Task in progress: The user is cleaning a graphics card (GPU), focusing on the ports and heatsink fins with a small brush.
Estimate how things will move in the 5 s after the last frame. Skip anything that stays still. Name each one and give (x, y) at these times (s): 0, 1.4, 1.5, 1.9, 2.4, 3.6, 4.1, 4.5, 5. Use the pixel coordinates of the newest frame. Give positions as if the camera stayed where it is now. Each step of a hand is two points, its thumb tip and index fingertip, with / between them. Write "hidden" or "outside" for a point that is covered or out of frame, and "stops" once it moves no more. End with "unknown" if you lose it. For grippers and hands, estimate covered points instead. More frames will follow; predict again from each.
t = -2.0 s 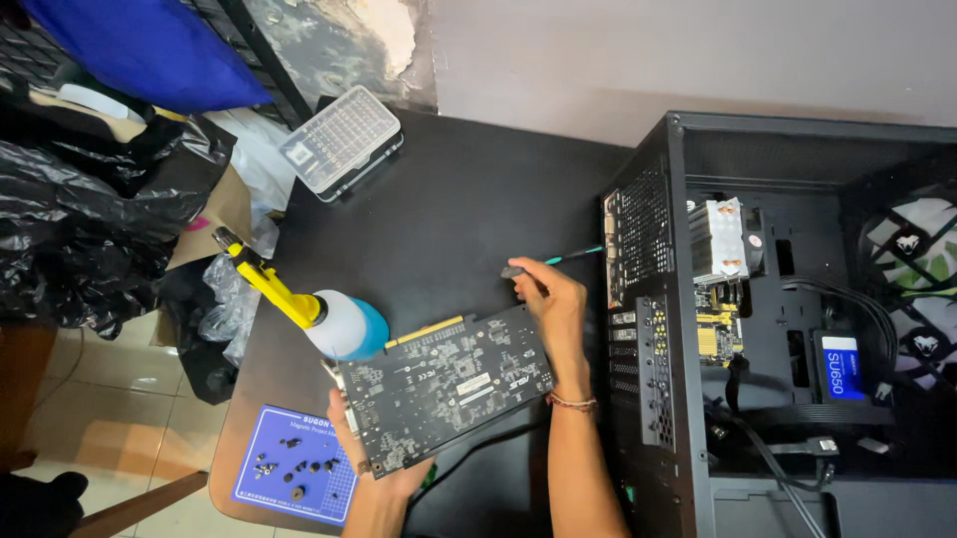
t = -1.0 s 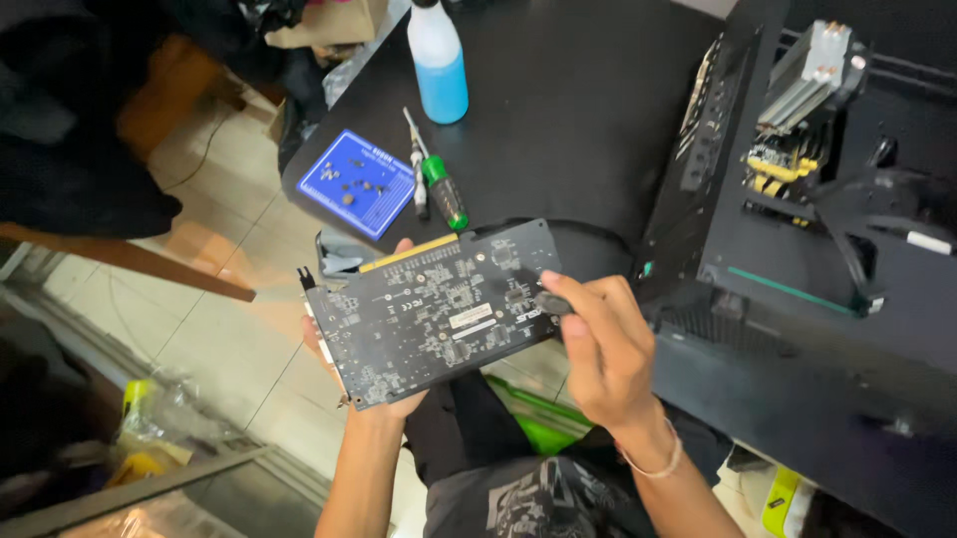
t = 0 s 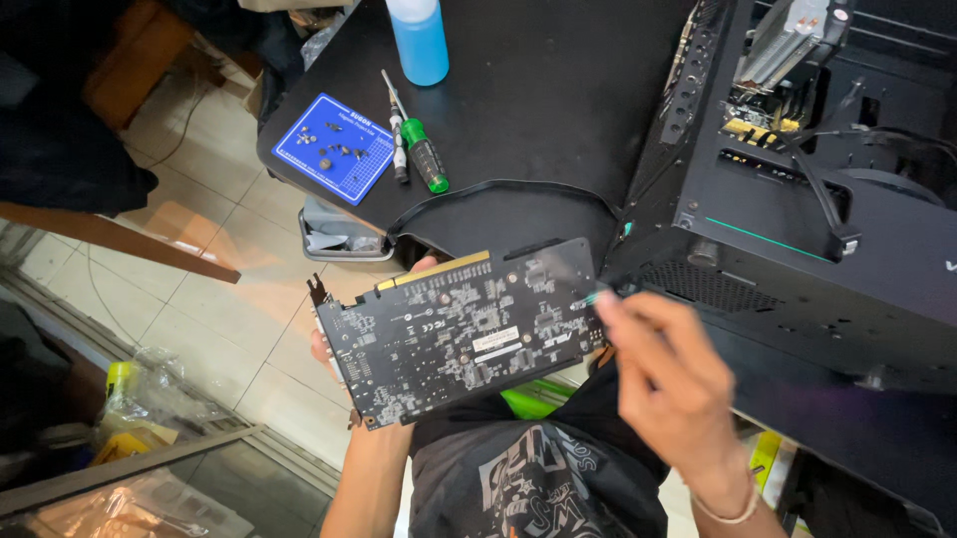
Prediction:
black ASUS graphics card: (464, 330) (454, 322) (454, 320) (459, 316) (455, 310) (471, 309) (495, 308) (502, 307) (503, 327)
teal and black toothbrush: (601, 302) (635, 274) (618, 283) (631, 258) (640, 302) (575, 341) (495, 365) (469, 350) (455, 324)
left hand: (320, 341)/(430, 268) (295, 336)/(358, 300) (292, 324)/(343, 333) (303, 314)/(365, 274) (296, 316)/(357, 269) (319, 312)/(383, 285) (344, 304)/(431, 265) (357, 299)/(435, 271) (368, 303)/(461, 280)
right hand: (633, 333)/(607, 309) (669, 300)/(650, 279) (667, 310)/(630, 292) (690, 280)/(641, 263) (704, 314)/(646, 306) (647, 346)/(569, 353) (540, 353)/(483, 371) (511, 347)/(461, 360) (498, 298)/(436, 337)

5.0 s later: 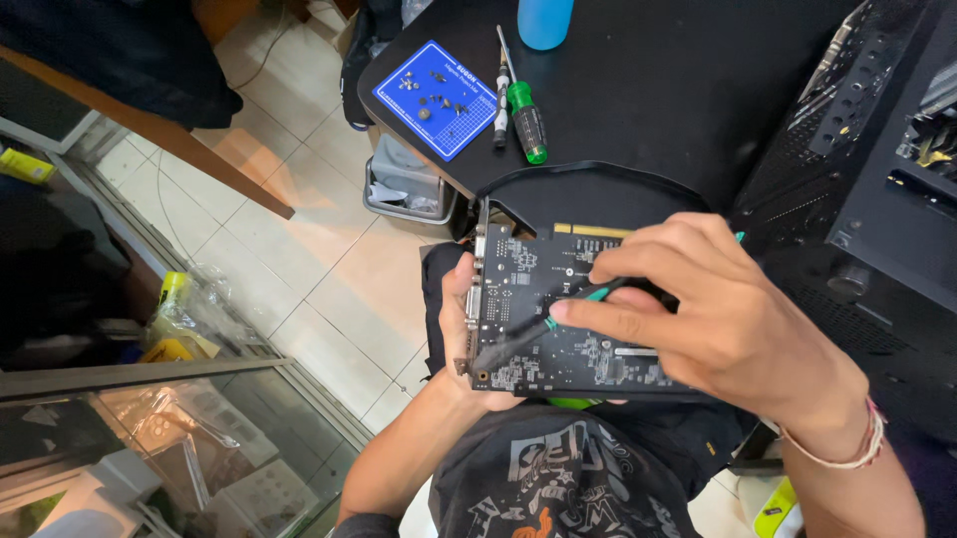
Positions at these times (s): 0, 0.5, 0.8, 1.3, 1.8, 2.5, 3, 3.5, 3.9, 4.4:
black ASUS graphics card: (606, 317) (619, 360) (620, 362) (585, 340) (575, 298) (565, 283) (570, 255) (584, 232) (587, 213) (580, 208)
teal and black toothbrush: (583, 303) (593, 267) (594, 267) (676, 274) (727, 282) (664, 277) (650, 248) (672, 250) (567, 245) (556, 210)
left hand: (470, 263)/(568, 260) (493, 287)/(583, 303) (495, 293)/(579, 304) (456, 341)/(577, 272) (436, 285)/(484, 210) (531, 357)/(472, 215) (537, 322)/(477, 206) (554, 297)/(496, 212) (561, 282)/(494, 211) (558, 280)/(487, 210)
right hand: (634, 286)/(564, 313) (667, 248)/(577, 278) (645, 257)/(582, 273) (734, 304)/(679, 260) (720, 324)/(731, 265) (648, 316)/(666, 263) (645, 276)/(660, 232) (687, 289)/(681, 248) (603, 265)/(574, 240) (594, 231)/(563, 206)

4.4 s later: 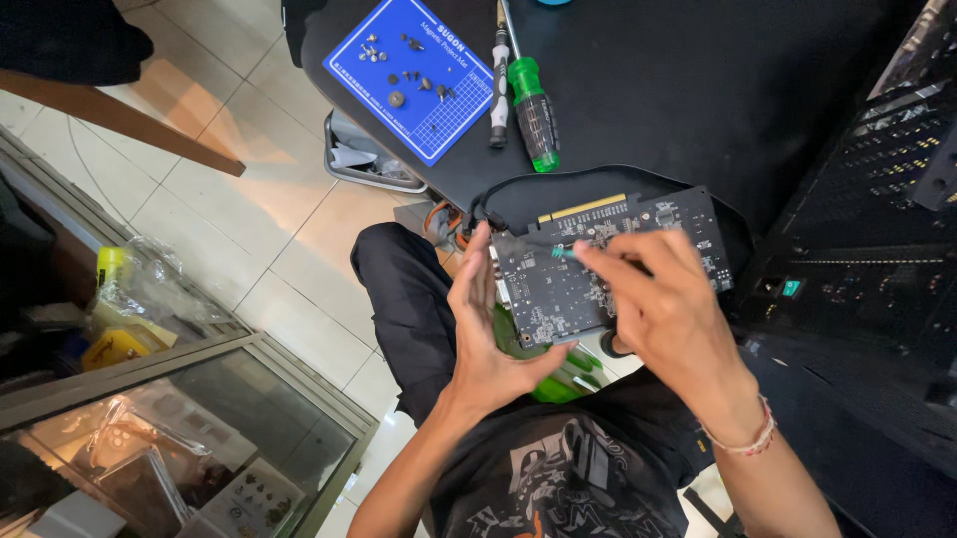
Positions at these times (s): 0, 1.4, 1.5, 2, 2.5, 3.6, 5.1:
black ASUS graphics card: (606, 262) (607, 268) (611, 270) (616, 268) (621, 266) (618, 269) (580, 220)
teal and black toothbrush: (571, 251) (641, 239) (594, 251) (661, 246) (610, 276) (658, 344) (701, 329)
left hand: (573, 344)/(486, 263) (569, 337)/(497, 254) (570, 338)/(499, 255) (591, 337)/(519, 247) (594, 335)/(521, 247) (575, 337)/(523, 252) (568, 281)/(575, 264)
right hand: (617, 278)/(582, 251) (681, 300)/(655, 247) (637, 306)/(606, 258) (689, 315)/(675, 256) (641, 334)/(613, 285) (703, 393)/(670, 352) (718, 380)/(711, 335)

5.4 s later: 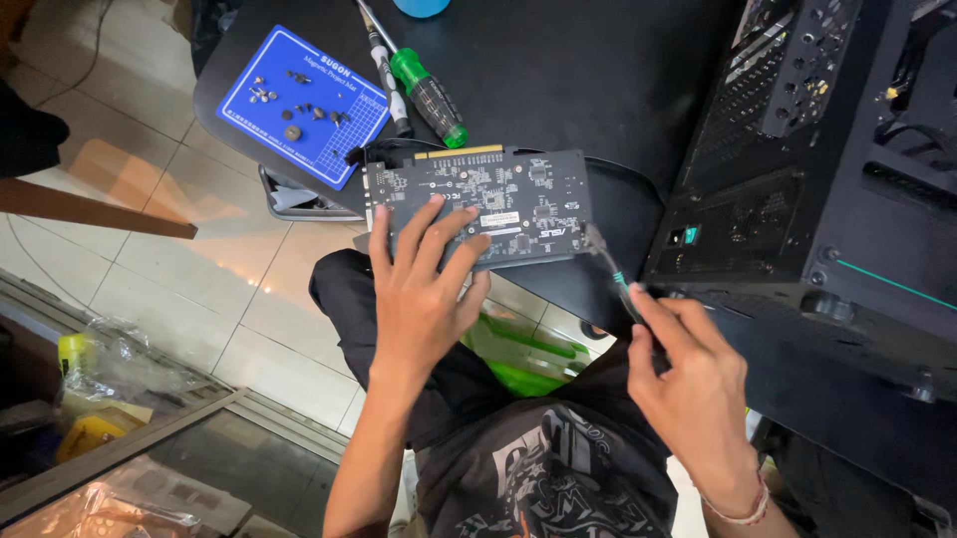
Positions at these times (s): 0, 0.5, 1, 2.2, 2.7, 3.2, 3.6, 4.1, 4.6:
black ASUS graphics card: (478, 208) (480, 213) (481, 212) (468, 211) (470, 220) (475, 221) stops
teal and black toothbrush: (624, 287) (617, 300) (606, 305) (604, 264) (601, 265) (615, 265) (613, 274) (644, 314) (638, 302)
left hand: (478, 266)/(482, 255) (529, 254)/(538, 243) (533, 247)/(541, 246) (487, 277)/(402, 257) (473, 281)/(391, 276) (511, 280)/(453, 279) (543, 261)/(539, 213) (545, 262)/(527, 222) (539, 266)/(524, 229)
right hand: (646, 335)/(636, 296) (632, 348)/(626, 306) (620, 353)/(613, 315) (607, 303)/(607, 257) (546, 287)/(592, 229) (564, 261)/(601, 232) (559, 276)/(607, 230) (637, 335)/(636, 318) (634, 320)/(639, 292)

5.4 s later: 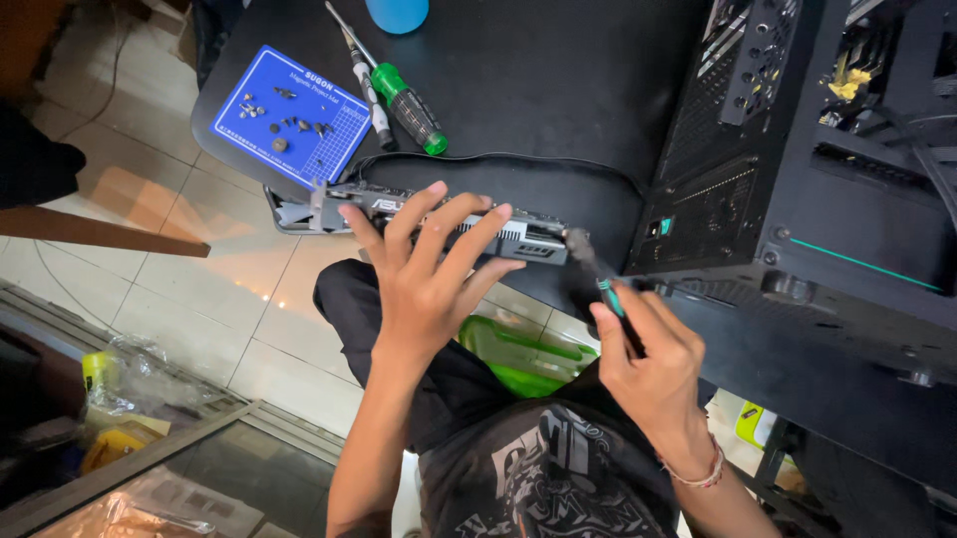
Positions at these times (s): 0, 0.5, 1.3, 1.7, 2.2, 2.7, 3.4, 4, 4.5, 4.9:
black ASUS graphics card: (456, 226) (465, 235) (502, 221) (506, 216) (492, 213) (495, 215) (488, 212) (489, 208) stops
teal and black toothbrush: (609, 291) (569, 293) (615, 288) (623, 284) (623, 287) (517, 260) (574, 250) (550, 227) (556, 235) (554, 240)
left hand: (528, 254)/(505, 220) (531, 249)/(505, 218) (541, 232)/(551, 212) (532, 236)/(526, 189) (475, 232)/(433, 190) (473, 230)/(423, 187) (492, 240)/(420, 185) (478, 235)/(417, 183) (463, 232)/(417, 186) (467, 238)/(363, 202)
right hand: (603, 313)/(609, 296) (569, 314)/(570, 284) (610, 312)/(611, 287) (619, 309)/(621, 284) (627, 318)/(630, 290) (539, 293)/(526, 259) (603, 275)/(584, 247) (603, 237)/(557, 223) (584, 260)/(563, 234) (576, 268)/(560, 237)

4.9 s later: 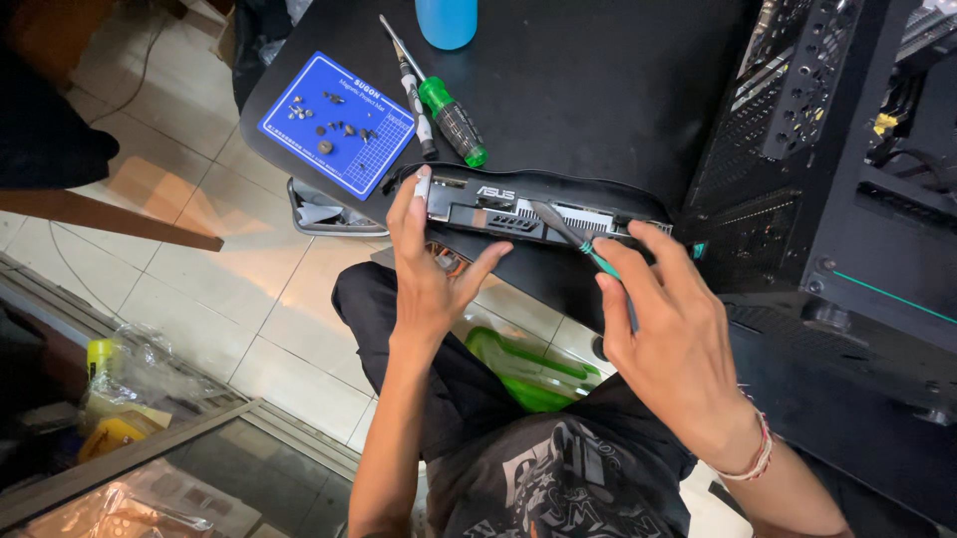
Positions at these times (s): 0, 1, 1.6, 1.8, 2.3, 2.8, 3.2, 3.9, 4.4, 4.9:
teal and black toothbrush: (597, 257) (512, 229) (506, 243) (541, 232) (490, 241) (487, 235) (514, 226) (494, 236) (483, 242) (519, 200)
left hand: (506, 249)/(420, 209) (483, 239)/(429, 208) (464, 235)/(428, 211) (466, 237)/(419, 200) (466, 237)/(419, 202) (466, 236)/(419, 199) (464, 235)/(420, 198) (467, 236)/(422, 199) (463, 237)/(420, 199) (464, 239)/(405, 197)
right hand: (616, 286)/(603, 254) (539, 258)/(523, 229) (531, 272)/(514, 243) (567, 260)/(549, 230) (518, 268)/(498, 239) (515, 261)/(498, 233) (541, 256)/(520, 227) (520, 260)/(502, 233) (510, 267)/(492, 242) (545, 220)/(526, 201)

